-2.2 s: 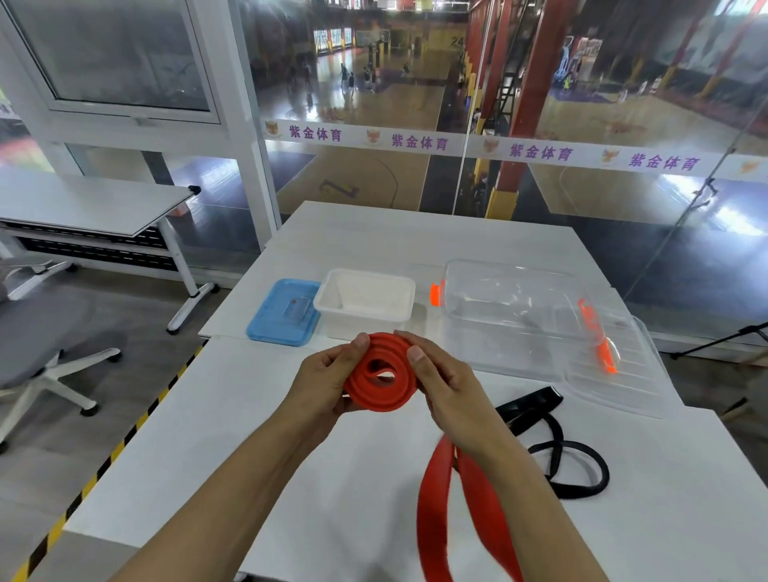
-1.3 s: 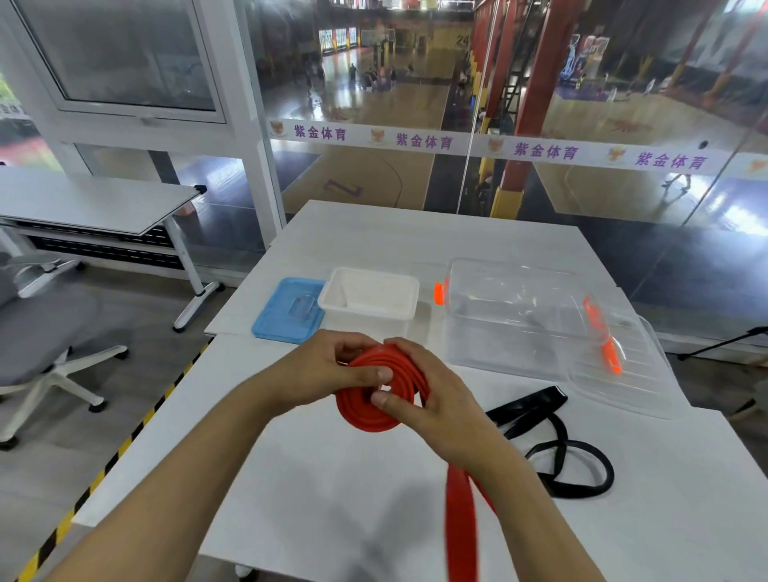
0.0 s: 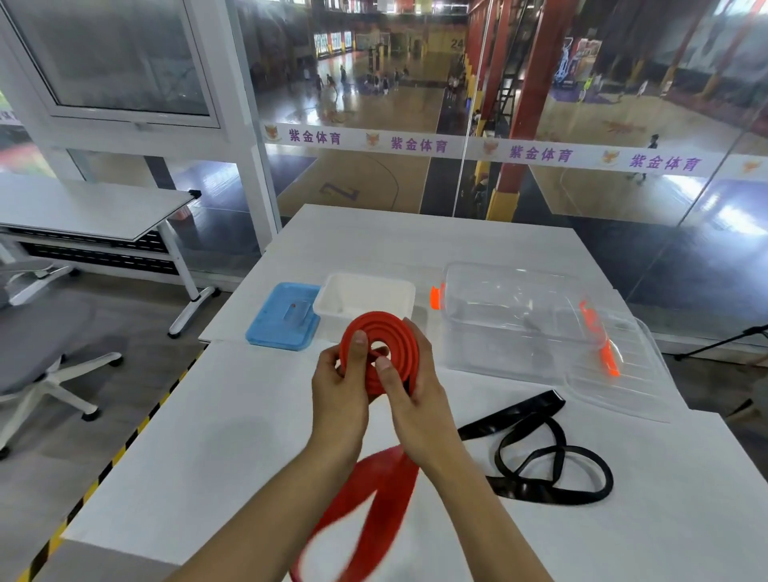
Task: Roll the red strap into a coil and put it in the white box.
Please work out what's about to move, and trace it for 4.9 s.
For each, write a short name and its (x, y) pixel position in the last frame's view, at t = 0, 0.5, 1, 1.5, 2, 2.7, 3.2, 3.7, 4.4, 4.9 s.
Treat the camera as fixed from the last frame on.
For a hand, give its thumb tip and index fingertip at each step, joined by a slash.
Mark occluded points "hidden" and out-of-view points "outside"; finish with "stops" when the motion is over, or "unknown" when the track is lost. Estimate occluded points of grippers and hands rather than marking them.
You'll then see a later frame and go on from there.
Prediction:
red strap: (379, 354) (369, 402) (390, 376) (373, 348) (350, 328) (330, 321) (333, 327) (381, 336) (401, 357) (417, 372)
left hand: (358, 332)/(365, 341) (384, 366)/(386, 372) (375, 338)/(384, 338) (347, 307)/(356, 313) (320, 292)/(327, 297) (297, 289)/(299, 293) (302, 297)/(309, 303) (367, 308)/(364, 288) (403, 335)/(387, 313) (403, 352)/(399, 344)
right hand: (378, 360)/(402, 317) (376, 395)/(374, 350) (379, 411)/(394, 333) (389, 414)/(394, 361) (394, 440)/(395, 396) (442, 426)/(441, 427) (455, 423)/(450, 435) (457, 415)/(428, 405) (423, 338)/(406, 339) (430, 349)/(427, 354)

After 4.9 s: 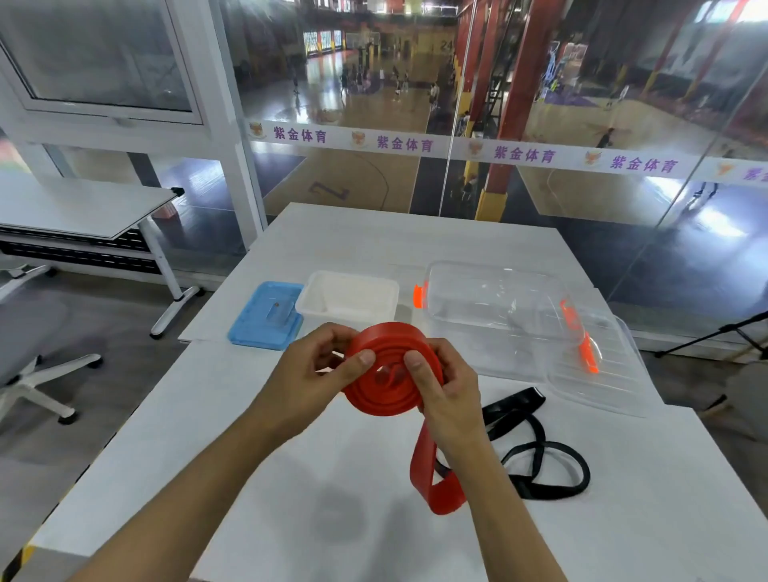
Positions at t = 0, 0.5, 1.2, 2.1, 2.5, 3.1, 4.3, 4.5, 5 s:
red strap: (389, 370) (367, 379) (399, 372) (390, 373) (378, 348) (354, 297) (356, 310) (358, 303) (360, 309)
left hand: (373, 349)/(371, 341) (356, 353)/(368, 347) (369, 353)/(381, 354) (383, 350)/(369, 348) (368, 343)/(360, 334) (342, 285)/(337, 288) (347, 294)/(349, 290) (350, 298)/(353, 291) (396, 350)/(400, 338)
right hand: (402, 346)/(401, 351) (384, 382)/(386, 386) (388, 368)/(400, 355) (400, 374)/(425, 357) (378, 337)/(395, 329) (352, 281)/(364, 279) (357, 298)/(360, 290) (363, 295)/(363, 283) (420, 339)/(420, 321)

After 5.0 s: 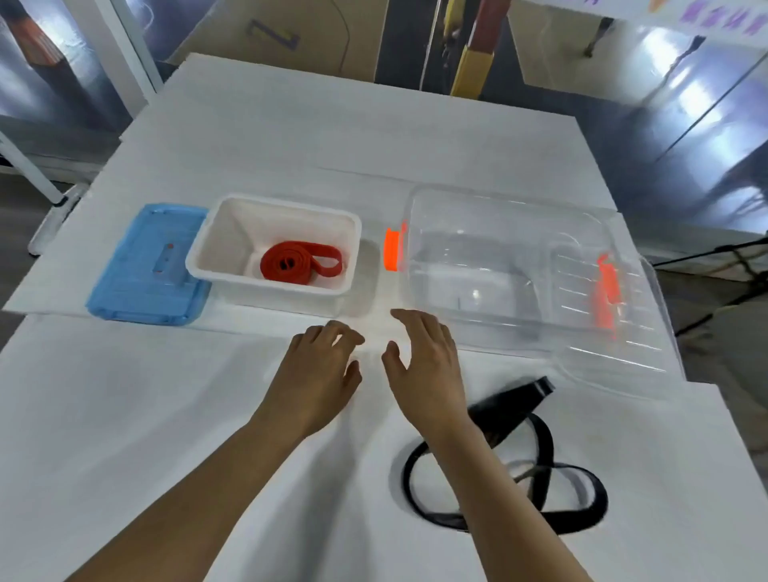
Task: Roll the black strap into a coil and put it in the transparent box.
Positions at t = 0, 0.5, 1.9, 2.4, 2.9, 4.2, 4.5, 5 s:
black strap: (522, 462) (522, 462) (458, 475) (485, 457) (380, 262) (320, 202) (339, 213) (384, 182)
left hand: (353, 367)/(359, 342) (432, 534)/(447, 496) (455, 576)/(436, 489) (586, 540)/(603, 476) unknown
right hand: (394, 348)/(394, 315) (481, 490)/(481, 459) (543, 522)/(549, 509) (619, 553)/(619, 466) unknown

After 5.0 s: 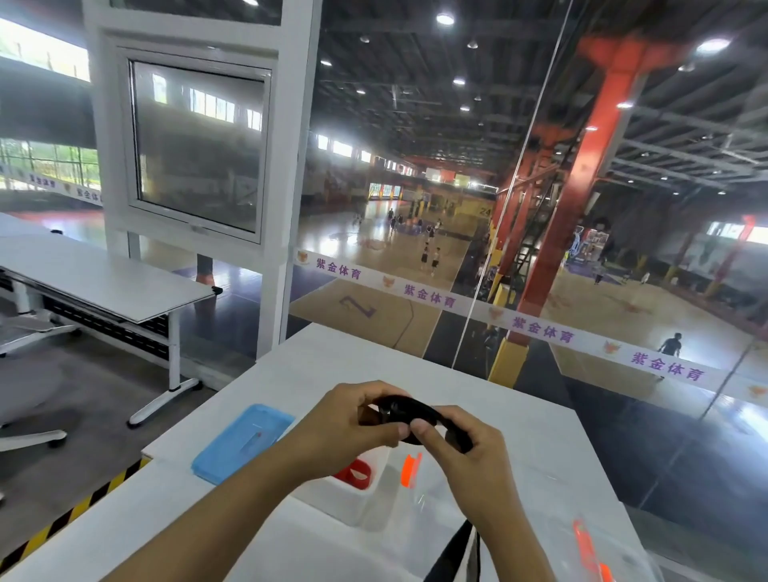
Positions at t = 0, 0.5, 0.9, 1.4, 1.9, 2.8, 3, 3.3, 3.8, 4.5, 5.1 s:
black strap: (404, 415) (404, 427) (405, 438) (390, 479) (393, 451) (407, 504) (412, 500) (416, 486) (417, 475) (400, 499) (406, 487)
left hand: (408, 427)/(414, 403) (401, 424)/(415, 406) (381, 426)/(414, 420) (376, 474)/(398, 464) (390, 456)/(395, 435) (406, 492)/(417, 480) (407, 495)/(415, 487) (411, 472)/(418, 471) (410, 457)/(411, 462) (419, 490)/(424, 486) (413, 467)/(415, 463)
right hand: (416, 423)/(414, 416) (415, 448)/(418, 417) (411, 461)/(414, 424) (405, 488)/(398, 453) (411, 463)/(407, 424) (389, 525)/(389, 459) (396, 528)/(396, 459) (400, 512)/(408, 452) (392, 495)/(429, 444) (399, 521)/(405, 454) (389, 510)/(424, 459)

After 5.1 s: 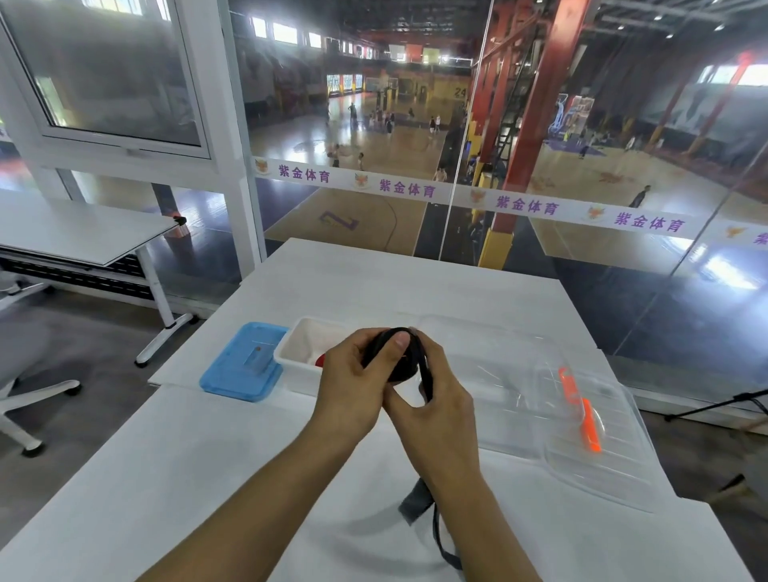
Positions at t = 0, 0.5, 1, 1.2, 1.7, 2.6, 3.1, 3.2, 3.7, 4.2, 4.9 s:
black strap: (395, 356) (396, 372) (388, 387) (380, 370) (394, 376) (370, 376) (390, 375) (388, 378) (371, 396) (371, 373) (380, 393)
left hand: (400, 337)/(402, 333) (387, 348)/(397, 358) (396, 377)/(403, 361) (387, 359)/(392, 349) (392, 359)/(394, 357) (376, 359)/(381, 354) (385, 352)/(386, 357) (380, 357)/(387, 365) (380, 380)/(389, 370) (373, 359)/(376, 349) (370, 380)/(380, 389)
right hand: (381, 379)/(410, 328) (386, 395)/(391, 337) (385, 416)/(383, 359) (376, 405)/(392, 354) (374, 395)/(396, 342) (386, 397)/(402, 370) (372, 393)/(400, 342) (372, 395)/(396, 341) (371, 428)/(363, 349) (370, 404)/(380, 359) (363, 426)/(368, 366)

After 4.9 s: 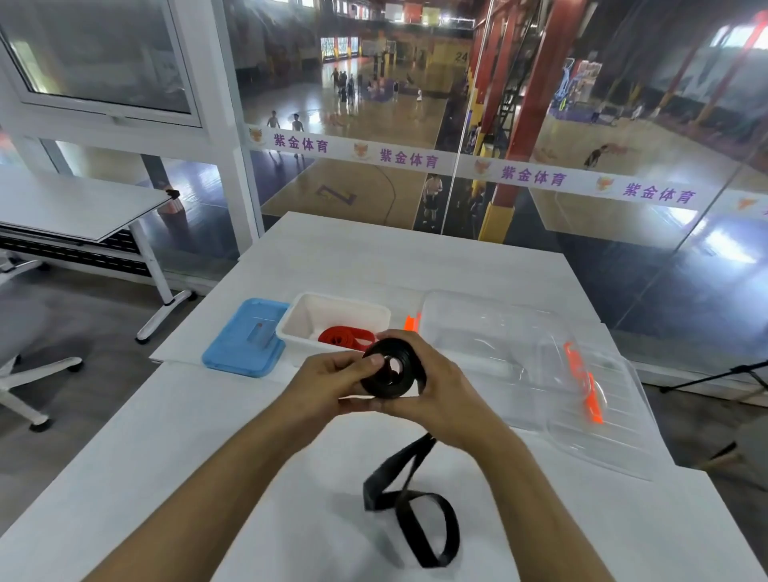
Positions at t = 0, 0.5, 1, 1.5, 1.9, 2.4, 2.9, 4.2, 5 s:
black strap: (391, 368) (384, 366) (391, 352) (384, 390) (389, 366) (389, 331) (390, 349) (400, 342) (411, 292)
left hand: (381, 356)/(391, 365) (393, 349)/(403, 341) (391, 332)/(394, 325) (392, 369)/(398, 363) (395, 353)/(399, 338) (384, 311)/(389, 311) (403, 327)/(412, 327) (392, 319)/(400, 314) (413, 267)/(403, 270)
right hand: (374, 402)/(378, 342) (385, 399)/(375, 316) (361, 385)/(404, 315) (386, 423)/(371, 339) (389, 393)/(387, 337) (368, 368)/(412, 297) (388, 388)/(383, 296) (407, 380)/(405, 296) (382, 347)/(445, 254)

